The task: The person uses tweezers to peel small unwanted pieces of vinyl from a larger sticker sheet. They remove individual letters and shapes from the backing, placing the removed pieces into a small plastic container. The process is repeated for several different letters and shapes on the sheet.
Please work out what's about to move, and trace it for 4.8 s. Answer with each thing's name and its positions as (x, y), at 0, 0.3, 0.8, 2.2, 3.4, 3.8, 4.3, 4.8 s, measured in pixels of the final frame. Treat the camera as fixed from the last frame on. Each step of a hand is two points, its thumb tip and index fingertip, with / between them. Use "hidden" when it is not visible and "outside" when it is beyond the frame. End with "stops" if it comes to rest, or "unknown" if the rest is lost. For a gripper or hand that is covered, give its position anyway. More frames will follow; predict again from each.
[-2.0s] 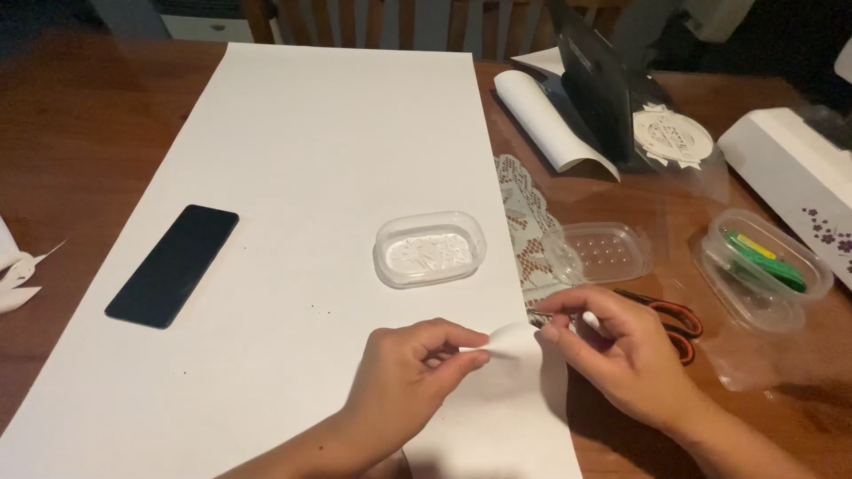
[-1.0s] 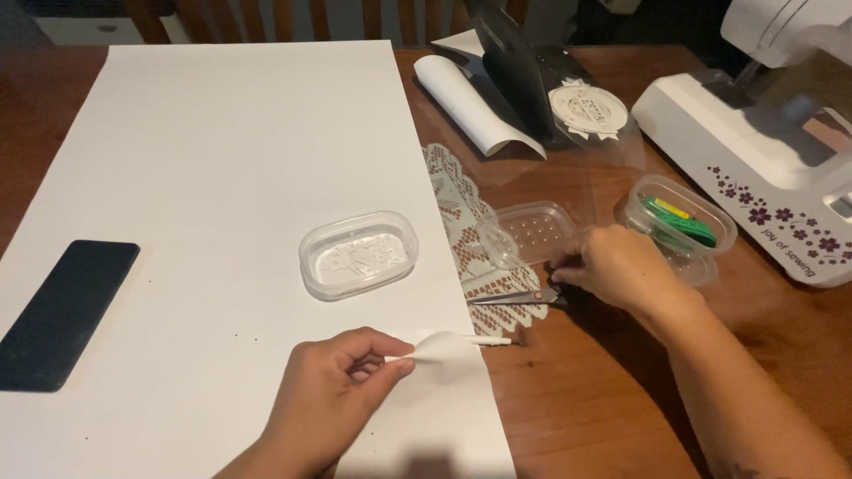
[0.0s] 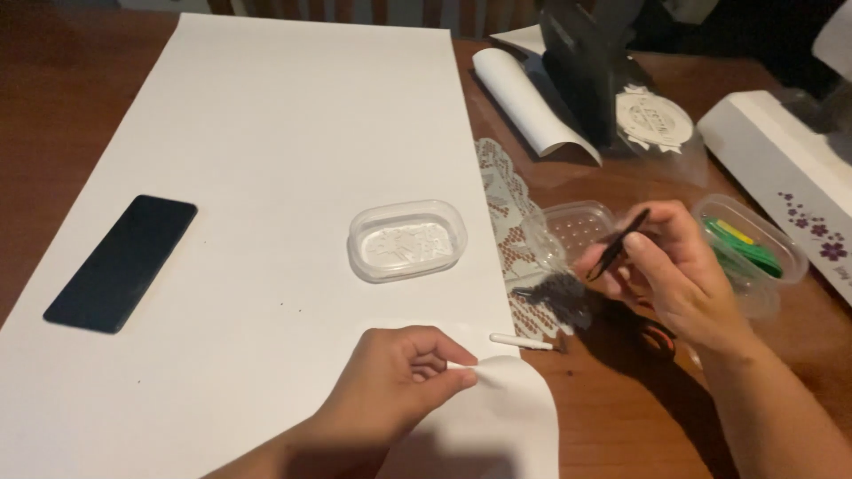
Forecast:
white vinyl sticker sheet on clear backing: (482, 423) (478, 426) (462, 438) (475, 442) (493, 423) (487, 457) (467, 451) (489, 421)
black tweezers: (619, 242) (574, 322) (532, 382) (489, 369) hidden (494, 393) (480, 385) (537, 248)
small triangular white vinyl scrap: hidden hidden hidden (465, 353) (446, 341) (448, 348) (455, 341) (489, 259)
left hand: (476, 375)/(474, 371) (473, 379)/(475, 374) (473, 378)/(474, 376) (480, 363)/(430, 394) (449, 355)/(422, 390) (449, 366)/(416, 389) (445, 361)/(413, 387) (449, 361)/(457, 363)
right hand: (633, 241)/(624, 231) (558, 326)/(537, 343) (508, 400)/(509, 368) (514, 412)/(495, 381) (525, 387)/(500, 367) (488, 341)/(449, 335) (466, 351)/(458, 333) (504, 260)/(539, 277)

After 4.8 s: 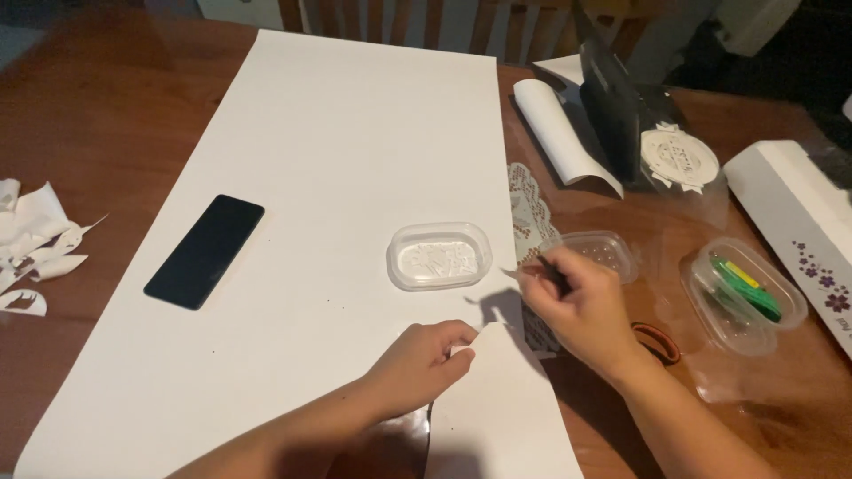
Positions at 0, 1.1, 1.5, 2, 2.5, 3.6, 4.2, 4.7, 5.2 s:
white vinyl sticker sheet on clear backing: (495, 410) (471, 350) (479, 397) (497, 419) (478, 424) (487, 429) (486, 428) (467, 411) (479, 396)
black tweezers: (551, 271) (82, 235) (411, 226) (529, 325) (514, 331) (506, 320) (502, 313) (510, 297) (527, 284)
small triangular white vinyl scrap: (511, 274) (212, 277) (103, 278) stops
left hand: (467, 356)/(473, 359) (426, 333)/(433, 322) (452, 348)/(458, 302) (475, 363)/(476, 337) (471, 359)/(469, 338) (459, 360)/(460, 358) (460, 350)/(468, 353) (459, 361)/(469, 367) (455, 349)/(458, 351)
right hand: (523, 278)/(550, 296) (91, 247)/(74, 224) (381, 239)/(408, 261) (494, 336)/(494, 345) (488, 346)/(470, 347) (480, 332)/(494, 350) (479, 328)/(492, 342) (490, 304)/(499, 322) (506, 286)/(508, 305)

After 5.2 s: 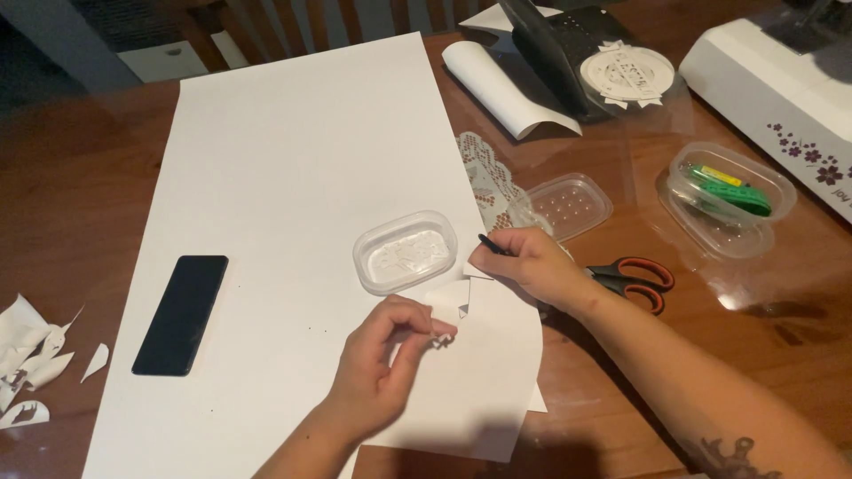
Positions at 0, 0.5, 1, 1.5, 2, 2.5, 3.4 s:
white vinyl sticker sheet on clear backing: (466, 370) (476, 346) (496, 321) (532, 314) (524, 325) (520, 364) (551, 384)
black tweezers: (493, 245) (511, 230) (552, 195) (573, 189) (584, 228) (589, 244) (523, 318)
large white vinyl offcut strip: (442, 338) (423, 333) (417, 337) (451, 327) (450, 310) (456, 325) (482, 343)
left hand: (423, 333)/(425, 333) (415, 324)/(423, 325) (416, 319)/(420, 318) (436, 364)/(437, 361) (442, 327)/(437, 318) (443, 327)/(445, 330) (462, 340)/(469, 342)
right hand: (472, 253)/(480, 271) (488, 240)/(489, 250) (525, 203)/(521, 210) (544, 200)/(547, 214) (566, 240)/(558, 253) (565, 245)/(550, 226) (502, 341)/(507, 338)

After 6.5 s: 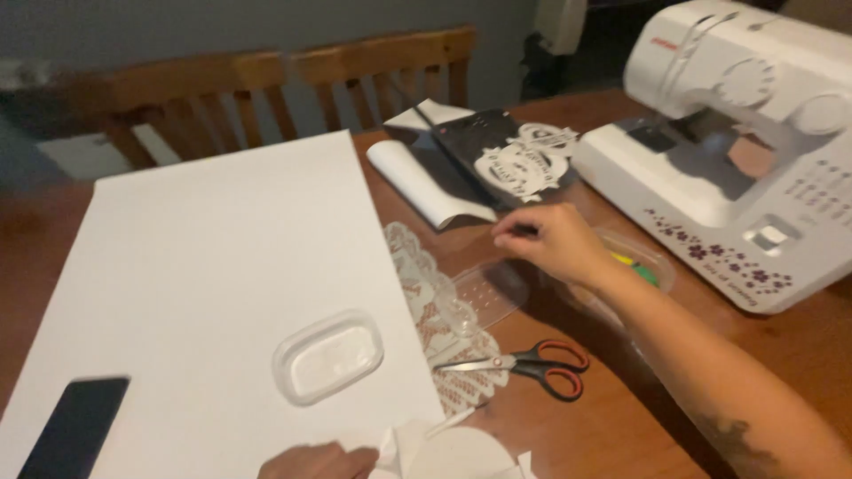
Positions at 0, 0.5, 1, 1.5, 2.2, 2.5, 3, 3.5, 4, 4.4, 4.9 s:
white vinyl sticker sheet on clear backing: (450, 455) outside outside outside (499, 439) (480, 477) outside outside outside outside outside
black tweezers: (523, 232) (448, 415) (479, 389) (488, 379) (506, 366) (507, 358) (447, 465) (434, 453) (462, 407) (486, 378) (502, 361)
large white vinyl offcut strip: (386, 455) (371, 455) (361, 428) (353, 416) (345, 410) (347, 408) (325, 444) (374, 460) (332, 460) (308, 442) (282, 425)
left hand: (371, 478)/outside (350, 461)/(357, 461) (308, 443)/(315, 441) (290, 439)/(296, 435) (273, 436)/(281, 427) (280, 428)/(292, 429) (352, 429)/(316, 423) (375, 471)/(374, 474) (291, 430)/(308, 446) (238, 429)/(263, 441) (197, 428)/(220, 447)
right hand: (498, 241)/(494, 238) (416, 444)/(423, 452) (442, 411)/(462, 425) (452, 399)/(478, 411) (468, 385)/(485, 400) (471, 375)/(488, 389) (420, 472)/(405, 454) (393, 474)/outside (424, 405)/(437, 427) (453, 377)/(456, 393) (471, 355)/(471, 373)

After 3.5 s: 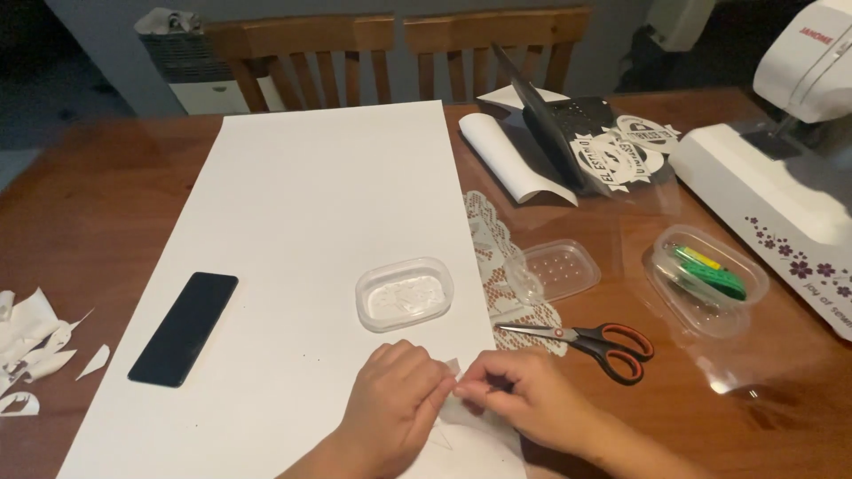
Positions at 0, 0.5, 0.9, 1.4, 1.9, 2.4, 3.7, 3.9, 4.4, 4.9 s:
white vinyl sticker sheet on clear backing: (473, 439) (447, 420) (441, 412) (444, 404) (448, 388) (457, 378) (445, 443) (444, 440) (442, 408) (481, 395)
black tweezers: (498, 383) (529, 352) (555, 333) (573, 320) (585, 308) (595, 300) (508, 373) (502, 372) (546, 333) (573, 307)
large white vinyl offcut strip: (447, 373) (411, 366) (394, 346) (376, 328) (356, 313) (348, 306) (399, 367) (391, 365) (329, 338) (297, 327)
left hand: (449, 379)/(444, 385) (382, 333)/(390, 352) (343, 320)/(357, 338) (312, 311)/(324, 333) (287, 304)/(305, 322) (275, 298)/(292, 327) (393, 322)/(428, 351) (387, 326)/(412, 342) (326, 295)/(317, 330) (303, 292)/(284, 320)
right hand: (459, 391)/(468, 401) (494, 343)/(501, 365) (524, 325)/(522, 342) (543, 309)/(539, 327) (551, 297)/(546, 315) (558, 288)/(555, 309) (472, 397)/(467, 382) (467, 385)/(478, 394) (511, 342)/(526, 359) (546, 320)/(553, 336)

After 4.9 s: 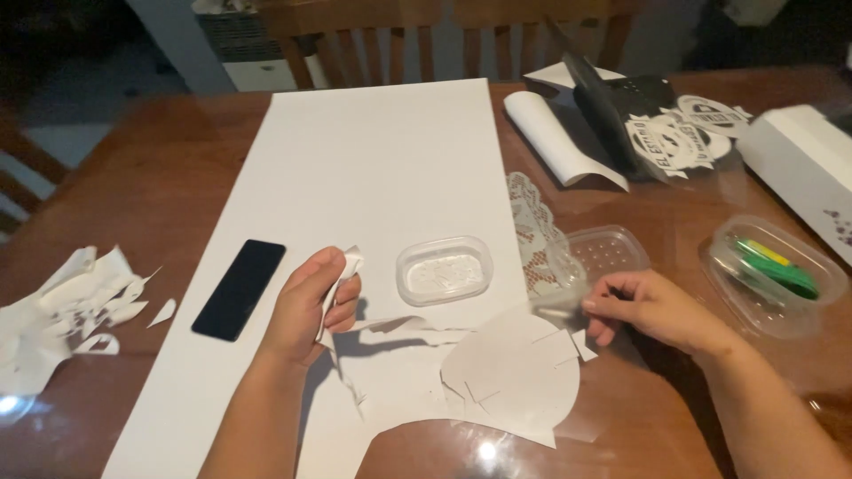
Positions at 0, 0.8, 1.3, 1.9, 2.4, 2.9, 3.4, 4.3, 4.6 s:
white vinyl sticker sheet on clear backing: (513, 373) (506, 365) (519, 373) (495, 368) (511, 372) (527, 341) (536, 336) (536, 383) (530, 399)
black tweezers: (615, 293) (611, 294) (615, 296) (597, 300) (617, 297) (588, 335) (537, 374) (630, 294) (566, 347)
large white vinyl offcut strip: (339, 293) (208, 343) (50, 359) (111, 288) stops
thin white vinyl sliver: hidden hidden hidden hidden hidden hidden hidden (583, 285) (526, 336)
left hand: (347, 259)/(329, 284) (213, 307)/(196, 335) (20, 312)/(19, 337) (31, 242)/outside (466, 354)/(479, 340) (491, 320)/(506, 344) (497, 332)/(484, 366) (499, 363)/(512, 345) (536, 395)/(522, 326)
right hand: (585, 304)/(591, 320) (580, 307)/(585, 323) (585, 307)/(599, 332) (567, 311)/(554, 318) (583, 305)/(570, 309) (547, 339)/(555, 324) (514, 367)/(521, 365) (598, 295)/(600, 298) (534, 350)/(543, 352)

